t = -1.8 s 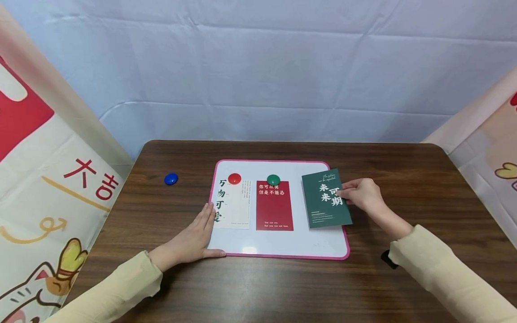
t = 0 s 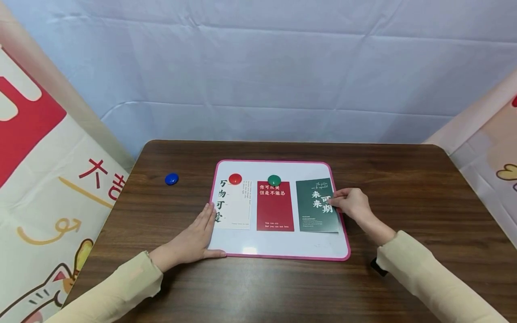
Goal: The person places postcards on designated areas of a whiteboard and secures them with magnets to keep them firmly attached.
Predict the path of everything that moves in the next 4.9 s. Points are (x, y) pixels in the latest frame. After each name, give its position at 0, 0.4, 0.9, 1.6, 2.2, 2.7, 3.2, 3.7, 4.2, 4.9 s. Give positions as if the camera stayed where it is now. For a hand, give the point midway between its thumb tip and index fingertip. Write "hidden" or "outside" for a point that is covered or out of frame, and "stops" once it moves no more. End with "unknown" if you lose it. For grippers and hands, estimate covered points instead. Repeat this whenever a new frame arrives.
right hand: (337, 199) (337, 202) (336, 202) (336, 203) (336, 203) (336, 202) (341, 203) (342, 214) (339, 225) (338, 234)

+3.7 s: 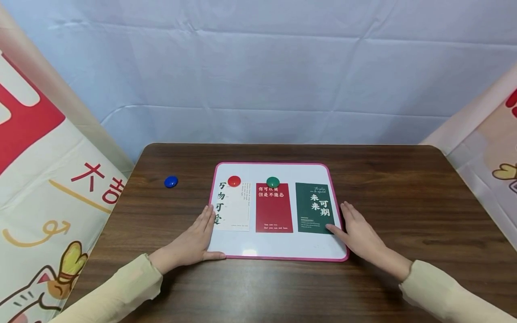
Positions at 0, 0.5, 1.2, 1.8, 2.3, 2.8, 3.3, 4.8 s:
right hand: (341, 215) (338, 226) (337, 235) unknown

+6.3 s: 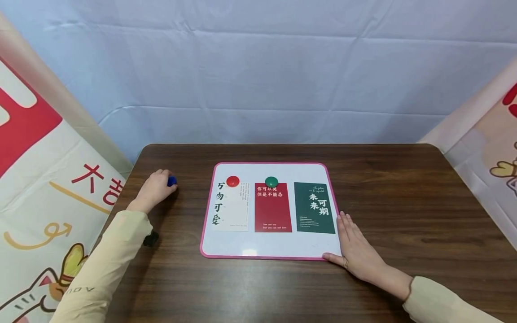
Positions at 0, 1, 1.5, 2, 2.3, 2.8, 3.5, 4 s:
round blue magnet: (171, 181) (174, 182) (179, 179) (189, 177) (195, 174) (205, 173) (221, 170) (234, 168)
left hand: (180, 179) (182, 181) (188, 178) (198, 176) (205, 174) (215, 174) (230, 171) (243, 170)

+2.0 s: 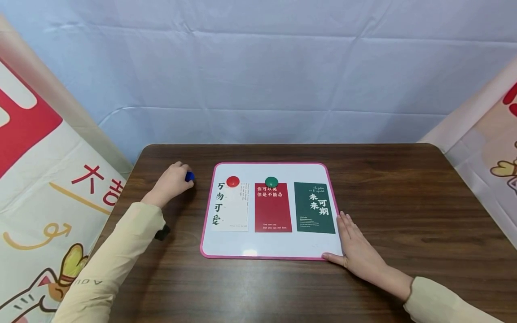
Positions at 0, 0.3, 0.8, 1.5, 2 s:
round blue magnet: (189, 177) (195, 175) (205, 174) (221, 170) (234, 168)
left hand: (198, 176) (205, 174) (214, 174) (230, 171) (243, 170)

